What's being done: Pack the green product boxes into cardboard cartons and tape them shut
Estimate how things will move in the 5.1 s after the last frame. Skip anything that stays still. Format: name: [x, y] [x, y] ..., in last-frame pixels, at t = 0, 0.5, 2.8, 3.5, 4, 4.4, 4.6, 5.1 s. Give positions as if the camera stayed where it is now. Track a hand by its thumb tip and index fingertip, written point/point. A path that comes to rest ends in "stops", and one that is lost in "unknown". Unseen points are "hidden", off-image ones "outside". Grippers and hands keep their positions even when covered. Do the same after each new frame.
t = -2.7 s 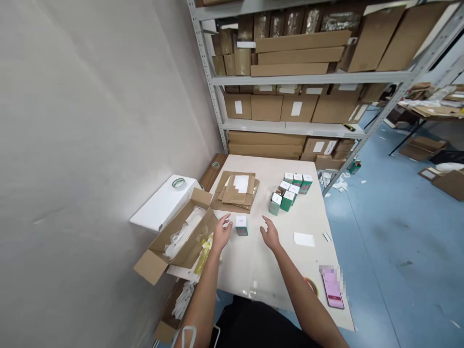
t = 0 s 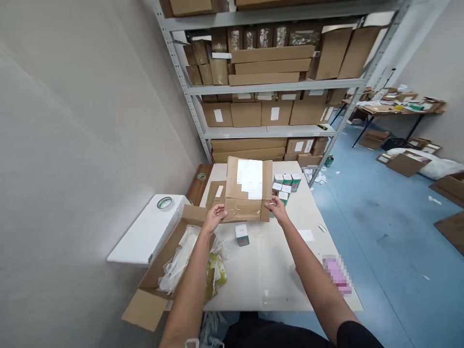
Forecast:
small cardboard carton: [249, 189] [274, 244] [273, 269] [274, 268] [276, 266] [274, 265] [277, 268] [280, 267]
orange and blue tape dispenser: [321, 282] [321, 282] [321, 282] [321, 282] [321, 282] [315, 275] [314, 277] [328, 273]
left hand: [228, 211]/[226, 207] [248, 263]/[249, 256] [257, 262]/[255, 256] [262, 264]/[257, 252] [268, 267]/[256, 252] [268, 267]/[258, 251] [273, 270]/[262, 253] [279, 271]/[267, 254]
right hand: [265, 204]/[268, 201] [289, 265]/[287, 260] [290, 270]/[293, 259] [288, 270]/[290, 256] [296, 267]/[296, 252] [313, 275]/[311, 271] [310, 289]/[309, 277] [322, 279]/[323, 275]

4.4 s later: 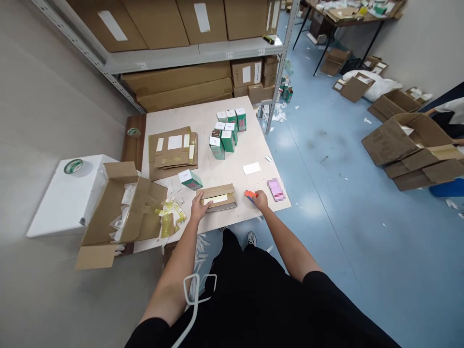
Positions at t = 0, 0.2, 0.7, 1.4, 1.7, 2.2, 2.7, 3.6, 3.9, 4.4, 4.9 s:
small cardboard carton: [219, 198] [223, 199] [226, 198] [228, 196] [227, 196] stops
orange and blue tape dispenser: [253, 196] [255, 198] [264, 192] [237, 193] [236, 196] [236, 197] [233, 194] stops
left hand: [213, 201]/[203, 192] [218, 202]/[208, 192] [223, 201]/[213, 191] [229, 197]/[222, 189] [226, 200]/[221, 191] [219, 197]/[221, 194] [207, 191]/[209, 195] [212, 193]/[212, 199] [212, 194]/[212, 199] [212, 199]/[213, 202] [216, 196]/[215, 196]
right hand: [253, 197]/[252, 195] [253, 206]/[253, 199] [260, 197]/[262, 194] [235, 199]/[240, 199] [233, 203]/[239, 202] [232, 203]/[238, 202] [233, 197]/[234, 192] [231, 193]/[234, 190] stops

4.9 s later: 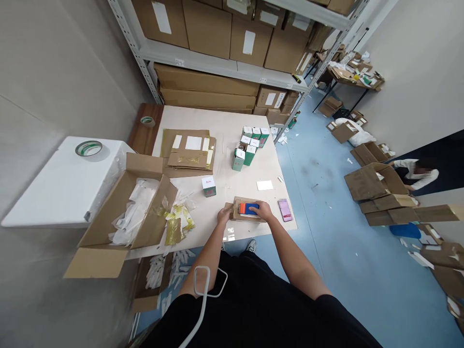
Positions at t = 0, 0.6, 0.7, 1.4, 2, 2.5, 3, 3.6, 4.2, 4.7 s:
orange and blue tape dispenser: [249, 209] [250, 208] [250, 208] [249, 208] [247, 207] [248, 208] [265, 208] [287, 212] [272, 210] [271, 212]
left hand: [233, 207]/[230, 207] [238, 212]/[235, 203] [238, 214]/[234, 202] [239, 218]/[240, 199] [239, 221]/[240, 200] [242, 220]/[240, 200] [239, 218]/[239, 199] [240, 217]/[239, 198] [240, 217]/[239, 197] [243, 207]/[234, 196]
right hand: [249, 208]/[251, 205] [249, 207]/[251, 205] [250, 206]/[251, 205] [249, 207]/[251, 204] [248, 207]/[251, 205] [248, 208]/[253, 205] [266, 209]/[271, 208] [290, 211]/[293, 208] [275, 215]/[277, 212] [263, 209]/[262, 214]

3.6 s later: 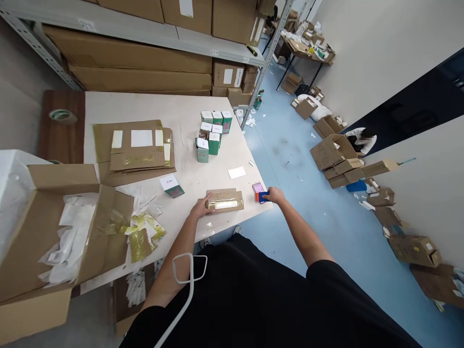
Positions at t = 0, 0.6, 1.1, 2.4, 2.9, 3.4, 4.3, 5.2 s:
small cardboard carton: [225, 201] [226, 201] [223, 202] [217, 197] [220, 194] [220, 197] [225, 204] [142, 274]
orange and blue tape dispenser: [262, 196] [247, 197] stops
left hand: [215, 212]/[211, 193] [215, 212]/[210, 192] [217, 201]/[206, 192] [198, 195]/[189, 191] [202, 193]/[201, 188] [217, 207]/[212, 201] [224, 217]/[222, 219] [160, 287]/[157, 291]
right hand: [264, 195]/[267, 191] [251, 201]/[252, 197] [239, 199]/[239, 203] unknown

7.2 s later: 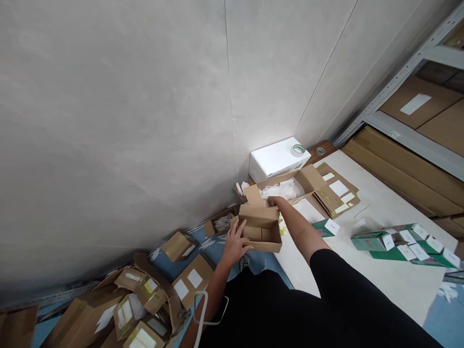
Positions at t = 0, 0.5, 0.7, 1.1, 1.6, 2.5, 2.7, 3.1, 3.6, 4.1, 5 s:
small cardboard carton: [260, 229] [263, 229] [271, 230] [311, 244] [365, 288] [351, 270] [344, 266] stops
green product box: [326, 228] [326, 228] [326, 228] [326, 228] [326, 228] [326, 228] [326, 228] [316, 217] [315, 210] [340, 235] [337, 266]
white packing paper wad: hidden hidden [279, 187] [345, 219] [371, 303] [349, 263] [349, 263] [349, 263] [349, 263] [349, 263] hidden
left hand: [252, 247]/[249, 244] [255, 246]/[252, 243] [261, 246]/[258, 243] [296, 257]/[292, 254] [338, 292]/[335, 288] [321, 252]/[329, 254] [320, 236]/[328, 233] [316, 216]/[315, 208] [314, 208]/[313, 199] [332, 218]/[333, 212] [328, 257]/[335, 251]

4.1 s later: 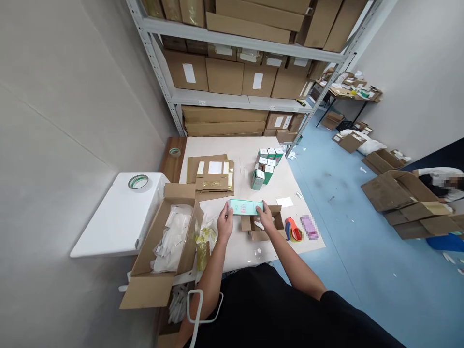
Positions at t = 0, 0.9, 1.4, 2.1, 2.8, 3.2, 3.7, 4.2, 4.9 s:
small cardboard carton: [264, 223] [268, 221] [267, 220] [279, 227] [225, 254] [199, 263] [196, 263] [199, 261] [250, 232]
green product box: [246, 208] [267, 221] [265, 220] [276, 228] [227, 254] [204, 261] [199, 262] [202, 261] [249, 233]
white packing paper wad: hidden hidden hidden hidden hidden hidden [180, 228] [175, 221] [251, 214]
left hand: [230, 209]/[227, 202] [258, 226]/[256, 217] [263, 233]/[260, 230] [271, 239]/[269, 240] [234, 268]/[232, 271] [209, 276]/[211, 278] [208, 277]/[211, 277] [211, 275]/[213, 276] [254, 246]/[253, 246]
right hand: [257, 206]/[261, 200] [290, 216]/[292, 207] [297, 226]/[293, 218] [300, 227]/[293, 216] [249, 236]/[238, 225] [199, 224]/[187, 217] [186, 226]/[176, 223] [184, 218]/[175, 222] [258, 215]/[249, 211]

